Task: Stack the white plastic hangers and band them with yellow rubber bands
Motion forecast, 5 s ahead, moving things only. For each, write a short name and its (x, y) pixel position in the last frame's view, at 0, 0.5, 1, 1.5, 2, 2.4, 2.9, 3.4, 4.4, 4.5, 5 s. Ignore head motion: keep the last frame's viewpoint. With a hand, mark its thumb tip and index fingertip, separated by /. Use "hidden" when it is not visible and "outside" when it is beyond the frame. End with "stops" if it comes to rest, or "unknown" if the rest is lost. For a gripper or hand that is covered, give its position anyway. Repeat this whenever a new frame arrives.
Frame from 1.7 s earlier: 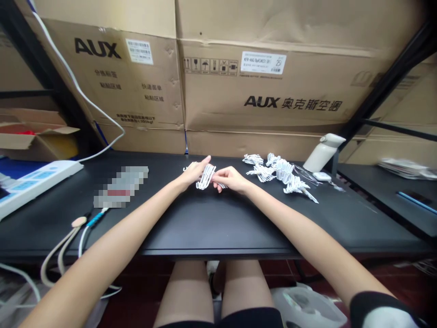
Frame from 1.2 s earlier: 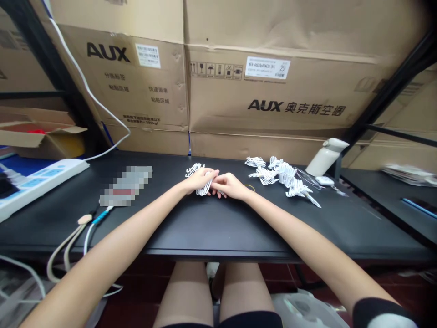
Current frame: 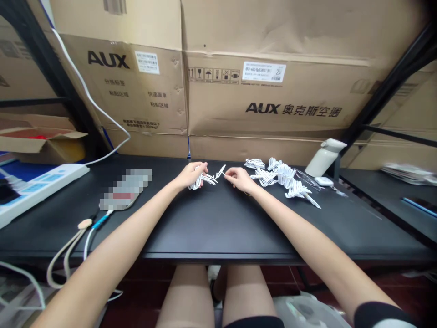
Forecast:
stack of white plastic hangers: (201, 180) (205, 183) (205, 186) (206, 188) (205, 187) (204, 188) (189, 175) (193, 180) (201, 181) stops
left hand: (209, 164)/(207, 172) (213, 168)/(213, 171) (216, 170)/(217, 174) (218, 173)/(214, 180) (218, 172)/(216, 181) (220, 174)/(216, 181) (198, 162)/(197, 169) (204, 166)/(201, 173) (210, 167)/(207, 173) (210, 166)/(207, 173) (211, 168)/(210, 168)
right hand: (225, 177)/(225, 179) (217, 181)/(217, 182) (214, 184)/(213, 185) (214, 188)/(213, 190) (212, 191)/(210, 189) (210, 189)/(210, 191) (207, 192)/(206, 174) (219, 182)/(216, 179) (221, 178)/(219, 177) (220, 179)/(219, 178) (217, 182)/(214, 181)

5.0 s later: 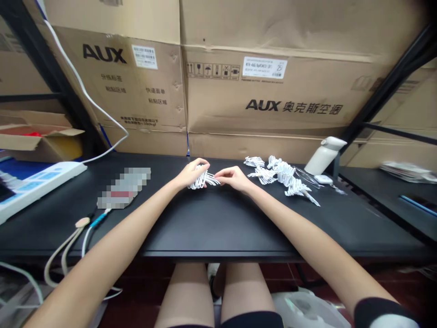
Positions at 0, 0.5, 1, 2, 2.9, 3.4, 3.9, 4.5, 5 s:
right hand: (217, 180)/(213, 179) (216, 180)/(213, 178) (216, 175)/(213, 170) (227, 178)/(223, 178) (222, 176)/(219, 176) (219, 179)/(216, 180) (218, 180)/(216, 179) (215, 183)/(213, 182) (214, 180)/(213, 182)

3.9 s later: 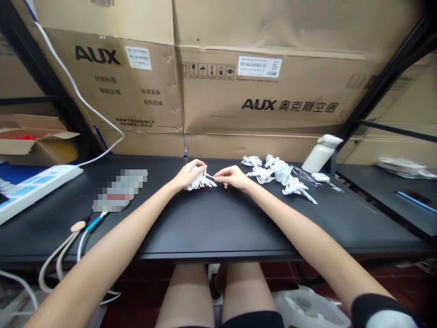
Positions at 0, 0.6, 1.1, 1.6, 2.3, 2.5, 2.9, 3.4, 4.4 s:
stack of white plastic hangers: (200, 181) (198, 182) (197, 180) (199, 183) (192, 188) (188, 191) (189, 189) (199, 181) (201, 183)
white plastic hanger: hidden hidden hidden hidden (202, 173) (199, 172) (208, 174) (213, 171) (212, 176)
left hand: (208, 167)/(206, 167) (207, 168)/(205, 169) (208, 167)/(205, 171) (209, 171)/(209, 173) (206, 180)/(205, 182) (202, 184)/(202, 187) (204, 182)/(203, 186) (210, 169)/(210, 173) (210, 170)/(210, 172)
right hand: (215, 180)/(213, 179) (212, 183)/(210, 182) (211, 180)/(210, 182) (211, 182)/(210, 183) (211, 176)/(210, 174) (206, 176)/(207, 175) (220, 178)/(218, 179) (223, 178)/(225, 178) (222, 184)/(221, 184)

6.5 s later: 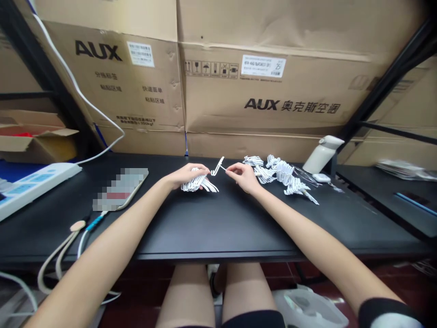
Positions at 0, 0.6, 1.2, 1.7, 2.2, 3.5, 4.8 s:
stack of white plastic hangers: (198, 184) (203, 182) (202, 181) (204, 181) (205, 180) (206, 179) (208, 185)
white plastic hanger: (219, 166) (216, 172) (214, 175) (214, 175) (215, 173) hidden hidden
left hand: (211, 173)/(212, 175) (213, 170)/(213, 172) (210, 169)/(209, 171) (215, 169)/(214, 170) (213, 167)/(213, 168) (216, 170)/(215, 168) (222, 177)/(222, 176)
right hand: (226, 172)/(227, 173) (221, 179)/(221, 180) (219, 181)/(218, 182) (220, 184)/(217, 185) (222, 179)/(218, 179) (219, 180)/(217, 181) (215, 188)/(216, 190)

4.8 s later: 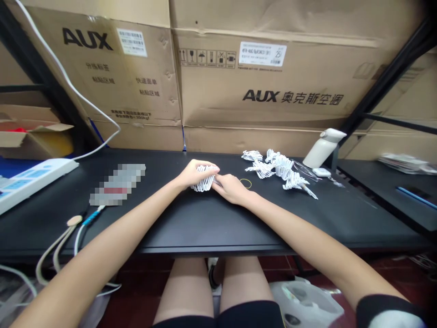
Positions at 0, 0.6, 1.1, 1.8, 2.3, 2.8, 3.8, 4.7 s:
stack of white plastic hangers: (205, 180) (199, 170) (199, 171) (201, 173) (202, 172) (204, 174) (205, 177) (204, 179)
yellow rubber band: (245, 183) (245, 183) (236, 173) (229, 167) (220, 166) (214, 173) stops
left hand: (219, 172)/(219, 171) (204, 155)/(205, 157) (205, 156)/(206, 158) (207, 156)/(206, 158) (210, 156)/(210, 161) (213, 158)/(214, 160) (214, 162)/(215, 164) (214, 162)/(213, 167)
right hand: (212, 184)/(213, 185) (246, 171)/(244, 172) (242, 170)/(241, 172) (234, 160)/(236, 160) (216, 175)/(218, 163) (208, 180)/(210, 169) (208, 182)/(211, 171) (211, 181)/(208, 173)

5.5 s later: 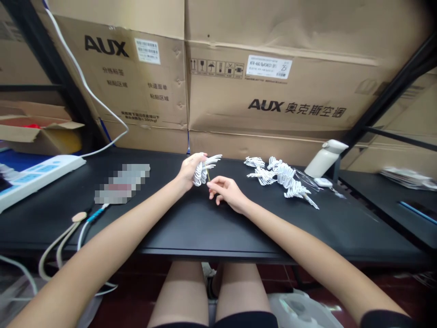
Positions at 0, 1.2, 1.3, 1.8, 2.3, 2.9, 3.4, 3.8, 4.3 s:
stack of white plastic hangers: (204, 169) (205, 175) (206, 177) (203, 177) (205, 179) (205, 182) (204, 177) (207, 180) (210, 182)
yellow rubber band: (208, 176) (210, 179) (210, 180) (210, 182) (213, 179) (217, 181) (215, 180) (218, 180) (219, 175)
left hand: (208, 158)/(206, 156) (211, 165)/(209, 168) (212, 167)/(210, 170) (212, 167)/(213, 172) (214, 168)/(212, 171) (217, 171)/(215, 175) (212, 165)/(209, 168) (214, 167)/(211, 170) (216, 169)/(217, 171)
right hand: (209, 183)/(212, 185) (212, 189)/(209, 193) (212, 190)/(209, 193) (214, 192)/(205, 187) (220, 184)/(210, 182) (220, 175)/(214, 180) (220, 185)/(208, 171) (218, 179)/(208, 172) (223, 173)/(213, 170)

